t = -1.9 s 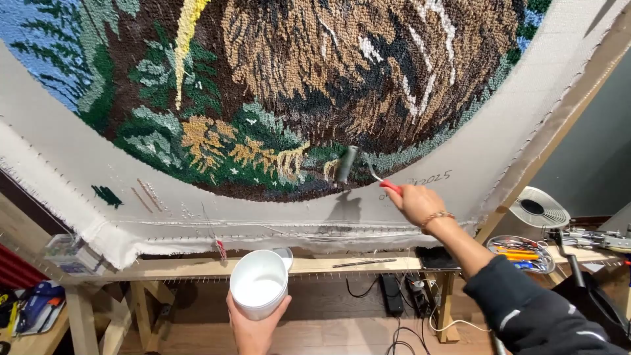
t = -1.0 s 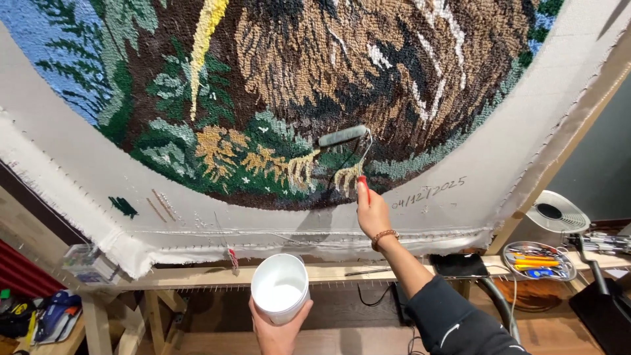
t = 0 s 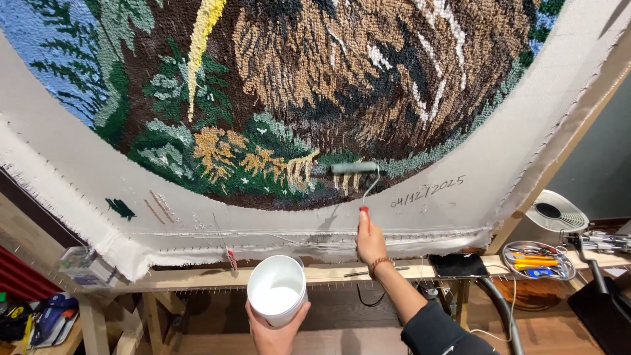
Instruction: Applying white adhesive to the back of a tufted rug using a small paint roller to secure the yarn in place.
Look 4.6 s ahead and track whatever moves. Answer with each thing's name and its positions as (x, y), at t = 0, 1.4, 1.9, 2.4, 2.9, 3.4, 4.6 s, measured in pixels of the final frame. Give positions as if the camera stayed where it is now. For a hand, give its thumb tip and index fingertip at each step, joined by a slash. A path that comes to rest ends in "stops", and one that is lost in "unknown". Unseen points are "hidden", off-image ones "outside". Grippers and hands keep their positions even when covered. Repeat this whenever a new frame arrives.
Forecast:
small red-handled paint roller: (364, 200) (364, 167) (369, 181) (389, 157) (355, 155) (356, 170) (351, 177)
right hand: (363, 212)/(359, 237) (363, 179)/(360, 201) (369, 192)/(371, 216) (399, 168)/(417, 183) (362, 163)/(382, 177) (361, 180)/(366, 202) (350, 187)/(347, 210)

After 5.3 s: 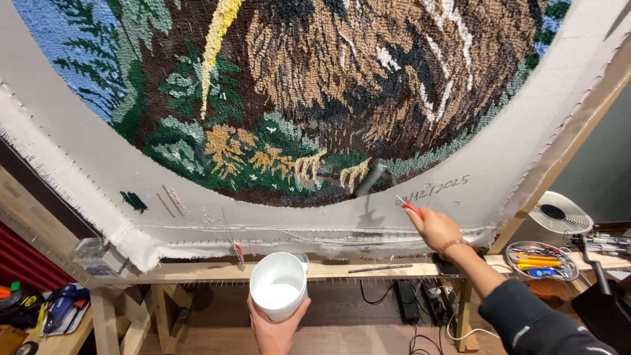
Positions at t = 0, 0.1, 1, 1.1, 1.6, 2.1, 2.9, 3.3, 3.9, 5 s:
white plastic adhesive tub: (278, 286) (279, 287) (283, 288) (282, 287) (285, 286) (276, 291) (281, 289) (298, 295) (331, 297) (329, 286)
small red-handled paint roller: (398, 198) (378, 188) (387, 190) (367, 190) (406, 192) (346, 193) (408, 183) (466, 173) (440, 236) (372, 337)
left hand: (308, 303)/(252, 289) (309, 303)/(256, 286) (313, 306)/(258, 286) (313, 305)/(259, 287) (315, 306)/(260, 285) (306, 309)/(251, 289) (310, 308)/(254, 288) (327, 317)/(274, 291) (355, 323)/(303, 286) (339, 308)/(310, 272)
right hand: (406, 211)/(416, 228) (386, 198)/(400, 217) (396, 197)/(419, 207) (375, 198)/(396, 206) (417, 200)/(437, 211) (357, 200)/(377, 205) (420, 188)/(445, 196) (481, 180)/(512, 196) (460, 263)/(485, 275) outside/(380, 345)

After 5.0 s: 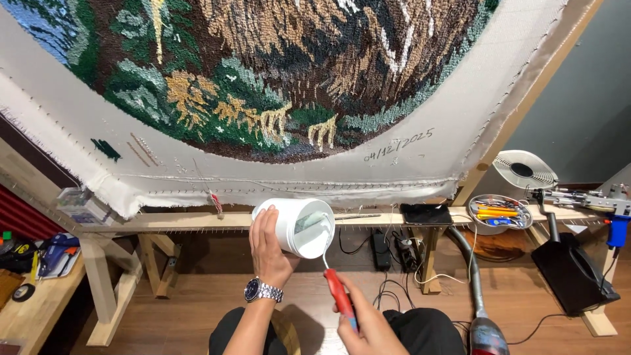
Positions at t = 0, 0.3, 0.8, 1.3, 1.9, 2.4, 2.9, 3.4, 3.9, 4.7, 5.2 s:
white plastic adhesive tub: (295, 227) (294, 229) (291, 228) (292, 229) (292, 232) (292, 233) (288, 233) (285, 233) (284, 235) stops
small red-handled paint roller: (326, 265) (314, 265) (309, 263) (309, 264) (309, 266) (307, 267) (296, 265) (289, 261) (286, 261) (286, 267) (287, 268)
left hand: (305, 247)/(275, 213) (273, 249)/(276, 215) (268, 249)/(275, 216) (269, 254)/(279, 212) (281, 259)/(284, 211) (280, 259)/(284, 211) (276, 243)/(264, 215) (284, 244)/(258, 215) (273, 243)/(257, 218) (273, 245)/(259, 220) (276, 248)/(262, 222)
right hand: (341, 314)/(334, 273) (325, 316)/(323, 271) (320, 308)/(318, 270) (318, 307)/(316, 269) (318, 309)/(317, 272) (316, 311)/(313, 272) (293, 306)/(294, 263) (279, 298)/(287, 258) (278, 297)/(277, 261) (280, 306)/(285, 267) (287, 306)/(287, 275)

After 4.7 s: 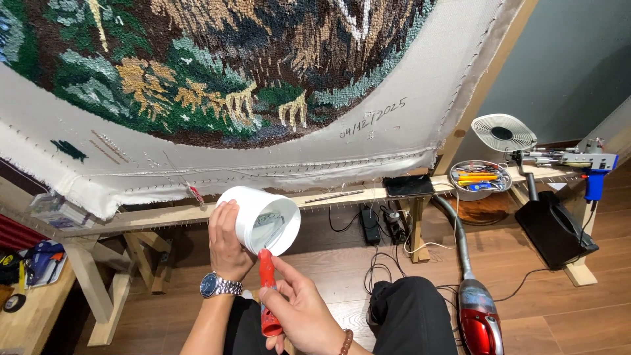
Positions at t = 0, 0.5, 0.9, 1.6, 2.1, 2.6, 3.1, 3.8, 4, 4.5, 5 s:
small red-handled paint roller: (264, 251) (266, 252) (268, 253) (270, 252) (271, 249) (269, 246) (270, 241) (269, 241) (269, 243) (277, 239) (276, 237)
left hand: (253, 231)/(235, 208) (257, 234)/(239, 210) (244, 244)/(245, 209) (254, 249)/(251, 206) (251, 246)/(251, 205) (240, 243)/(244, 205) (250, 238)/(249, 204) (269, 235)/(225, 198) (269, 237)/(223, 204) (273, 238)/(228, 208) (273, 236)/(225, 211)
right hand: (260, 290)/(265, 252) (266, 289)/(267, 259) (275, 285)/(269, 260) (280, 281)/(271, 261) (282, 276)/(272, 258) (282, 270)/(271, 253) (282, 266)/(270, 252) (278, 292)/(274, 246) (287, 293)/(274, 248) (305, 280)/(284, 244) (312, 275)/(292, 241)

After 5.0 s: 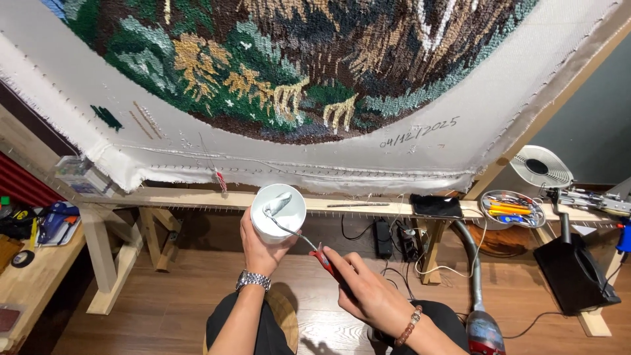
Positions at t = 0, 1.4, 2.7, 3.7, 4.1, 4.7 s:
white plastic adhesive tub: (278, 214) (249, 161) (332, 94) (296, 71) (282, 85) (282, 100)
small red-handled paint roller: (308, 243) (291, 169) (397, 101) (363, 3) (362, 19) (359, 34)
left hand: (297, 238)/(252, 204) (273, 179)/(224, 159) (360, 119)/(303, 87) (317, 83)/(273, 54) (305, 96)/(263, 69) (305, 111)/(261, 85)
right hand: (340, 289)/(326, 250) (314, 189)/(313, 176) (417, 127)/(426, 135) (370, 34)/(364, 60) (365, 49)/(359, 76) (364, 60)/(360, 85)

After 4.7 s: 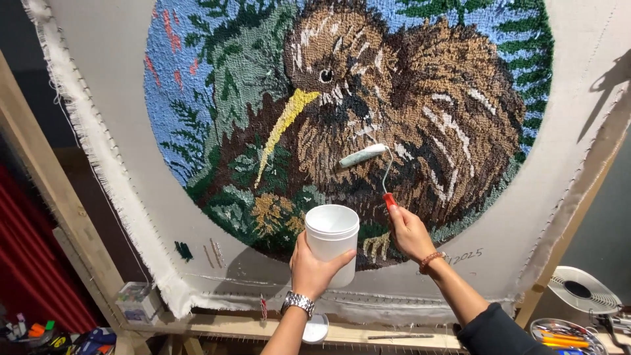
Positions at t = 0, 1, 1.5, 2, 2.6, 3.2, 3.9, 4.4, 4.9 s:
white plastic adhesive tub: (331, 244) (330, 251) (331, 254) (330, 255) (329, 258) (328, 260) (326, 263) (325, 262) (321, 261)
small red-handled paint roller: (385, 189) (382, 192) (396, 223) (393, 220) (404, 209) (418, 191) (376, 204) (379, 217) (387, 214)
left hand: (352, 254)/(313, 230) (350, 260)/(310, 236) (354, 267)/(314, 240) (353, 269)/(313, 243) (351, 273)/(313, 248) (348, 270)/(312, 248) (344, 274)/(309, 251) (344, 273)/(310, 251) (339, 271)/(306, 251)
right hand: (392, 208)/(390, 226) (389, 211)/(389, 228) (403, 244)/(404, 263) (398, 241)/(398, 258) (413, 229)/(416, 242) (432, 205)/(443, 225) (378, 220)/(375, 241) (379, 233)/(379, 256) (389, 230)/(388, 251)

